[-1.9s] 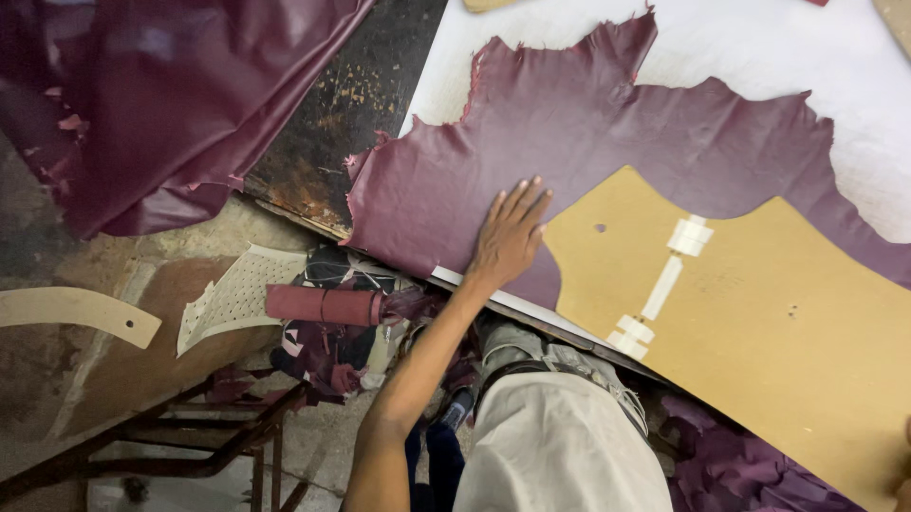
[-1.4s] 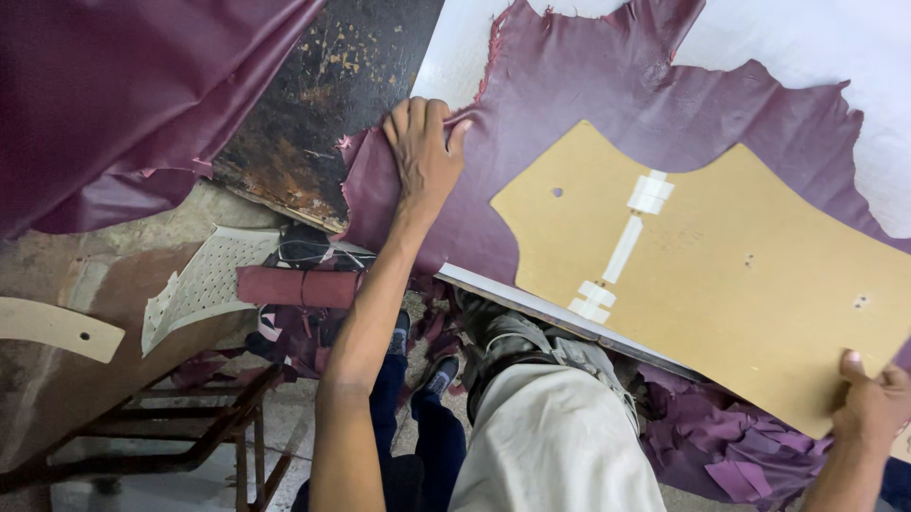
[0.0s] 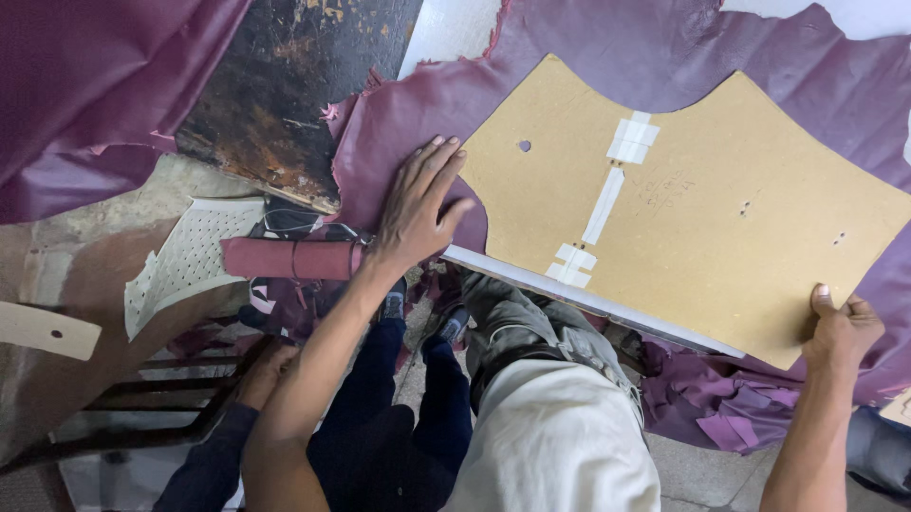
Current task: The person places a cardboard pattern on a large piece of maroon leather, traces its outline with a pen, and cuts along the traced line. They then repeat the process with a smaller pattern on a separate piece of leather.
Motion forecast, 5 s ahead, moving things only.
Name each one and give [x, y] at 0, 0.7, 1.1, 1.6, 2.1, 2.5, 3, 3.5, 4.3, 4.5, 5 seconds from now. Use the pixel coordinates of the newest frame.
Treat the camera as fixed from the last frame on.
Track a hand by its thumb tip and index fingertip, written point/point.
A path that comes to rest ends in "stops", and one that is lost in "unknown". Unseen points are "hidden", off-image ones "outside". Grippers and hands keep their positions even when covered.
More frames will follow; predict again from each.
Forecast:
tan cardboard pattern with white tape: [690, 213] [748, 238] [783, 268] [880, 277] [796, 263] [886, 297] [908, 286] [887, 282] [799, 275] [804, 284] [811, 287]
ragged-edged maroon leather hide: [655, 78] [655, 78] [655, 78] [655, 78] [655, 78] [831, 117] [805, 111] [682, 337] stops
left hand: [470, 206]/[460, 148] [543, 296]/[545, 197] [582, 313]/[585, 221] [649, 323]/[644, 234] [672, 321]/[665, 250] outside outside [910, 343]/outside [612, 334]/[616, 319] [621, 341]/[626, 327] [625, 336]/[626, 325]
right hand: [817, 275]/[828, 267] [872, 315]/[880, 319] [905, 332]/outside outside outside outside outside outside [874, 422]/outside [875, 423]/outside [860, 407]/outside

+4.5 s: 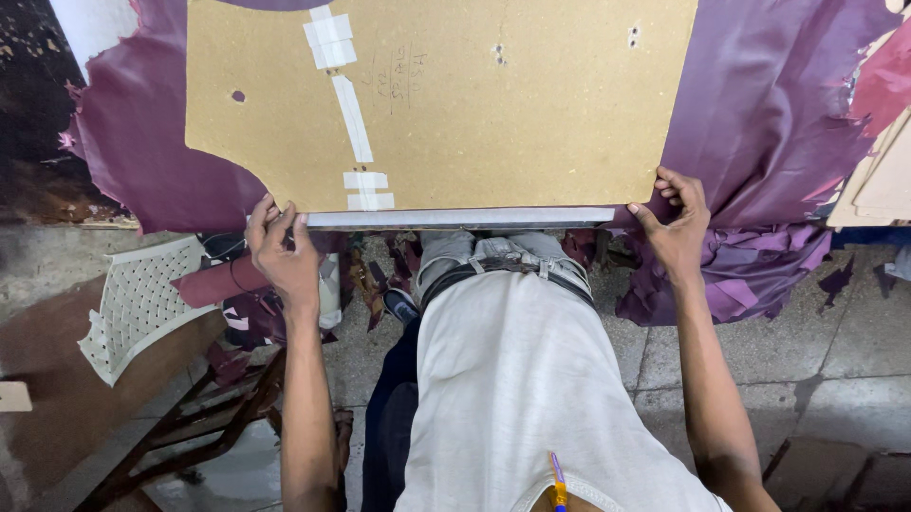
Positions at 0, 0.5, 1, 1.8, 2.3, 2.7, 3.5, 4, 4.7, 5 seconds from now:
tan cardboard pattern with white tape: [448, 92] [460, 93] [442, 85] [465, 76] [487, 103] [465, 93] [421, 90] [435, 108] [439, 116] [433, 99]
left hand: [303, 220]/[294, 204] [295, 213]/[285, 202] [271, 205]/[261, 201] [378, 234]/[362, 228] [389, 244]/[375, 230] [353, 239]/[336, 234] [245, 173]/[176, 116] [248, 173]/[191, 123] [230, 180]/[194, 130] [305, 172]/[205, 113]
right hand: [631, 206]/[659, 169] [619, 196]/[670, 172] [614, 206]/[664, 142] [594, 198]/[635, 144] [605, 203]/[648, 176] [604, 203]/[654, 123] [587, 198]/[631, 129] [599, 215]/[656, 164] [597, 218]/[644, 178] [618, 190]/[641, 162]

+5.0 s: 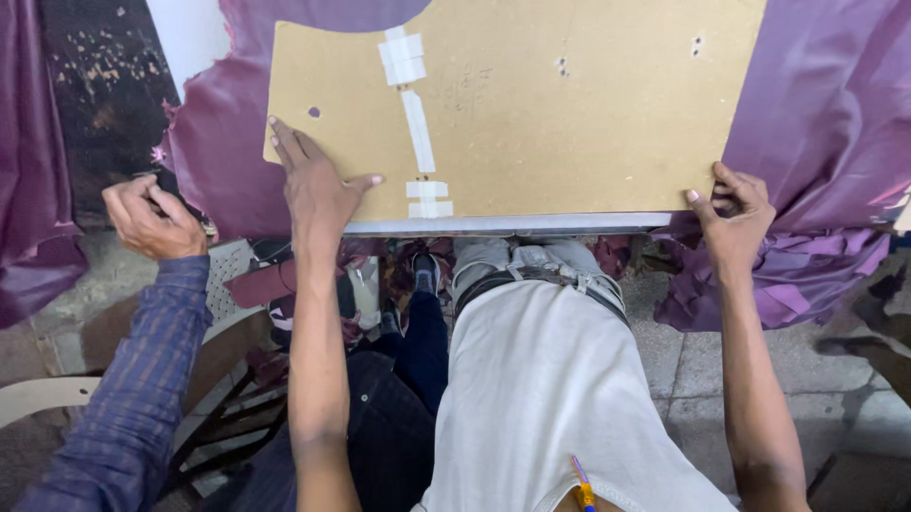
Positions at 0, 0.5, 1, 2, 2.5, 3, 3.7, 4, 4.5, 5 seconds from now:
tan cardboard pattern with white tape: [505, 107] [526, 94] [470, 106] [519, 88] [515, 96] [494, 106] [500, 93] [501, 91] [496, 93] [493, 94]
ragged-edged maroon leather hide: [811, 114] [811, 114] [811, 114] [811, 114] [811, 114] [811, 114] [862, 114] [836, 114] [797, 120] outside
left hand: [377, 181]/[290, 126] [386, 183]/[304, 91] [382, 185]/[301, 85] [376, 180]/[299, 79] [377, 185]/[300, 83] [375, 185]/[294, 82] [383, 178]/[294, 71] [380, 176]/[290, 70] stops
right hand: [690, 193]/[717, 165] [721, 203]/[744, 183] [556, 287]/[557, 277] [691, 183]/[702, 173] [692, 186]/[701, 178] [724, 186]/[739, 176] [886, 144]/outside [890, 152]/outside [900, 168]/outside outside

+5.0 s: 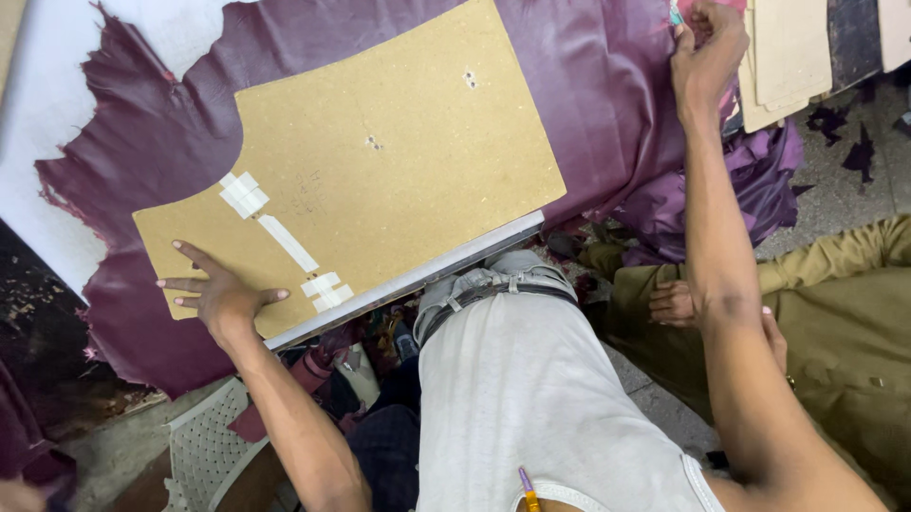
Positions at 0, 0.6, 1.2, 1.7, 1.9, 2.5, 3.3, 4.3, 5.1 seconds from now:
tan cardboard pattern with white tape: [363, 178] [372, 175] [377, 164] [375, 163] [374, 161] [374, 166] [373, 161] [367, 158] [365, 161]
teal pen-like cutter: [676, 17] outside [593, 86] [537, 136] [540, 138] [534, 148] stops
left hand: [287, 293]/[169, 247] [296, 290]/[178, 241] [298, 287]/[181, 237] [299, 286]/[181, 236] [298, 282]/[179, 233] [299, 280]/[182, 231] stops
right hand: [686, 17]/outside outside [595, 95]/[579, 79] [527, 139]/[522, 133] [529, 140]/[525, 136] [529, 137]/[515, 131] [529, 123]/[517, 127] stops

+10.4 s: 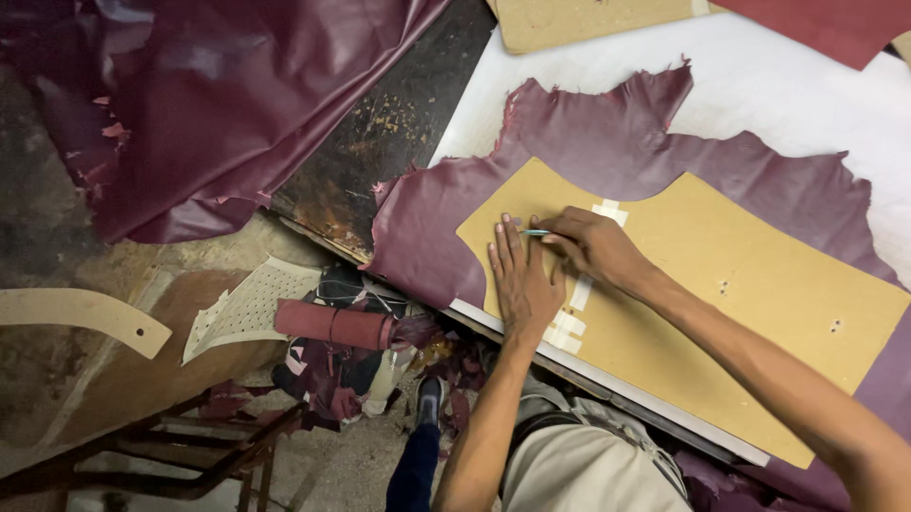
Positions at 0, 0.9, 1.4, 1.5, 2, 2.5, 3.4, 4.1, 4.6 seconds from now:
tan cardboard pattern with white tape: [683, 299] [641, 279] [646, 272] [647, 271] [651, 263] [641, 274] [637, 280] [634, 297] [640, 302]
teal pen-like cutter: [541, 233] [523, 171] [596, 131] [599, 136] [560, 176] [650, 218] [775, 173] [766, 232] outside
left hand: [561, 261]/[527, 222] [562, 261]/[536, 224] [563, 265]/[536, 229] [562, 264]/[536, 229] [563, 265]/[536, 230] [561, 273]/[532, 240] [559, 283]/[528, 251] [545, 273]/[512, 240] [556, 265]/[528, 229]
right hand: [549, 241]/[541, 227] [510, 208]/[484, 192] [592, 164]/[560, 145] [591, 164]/[565, 145] [559, 179]/[555, 167] [634, 237]/[619, 204] [778, 174]/[751, 156] [745, 248]/[741, 213] outside

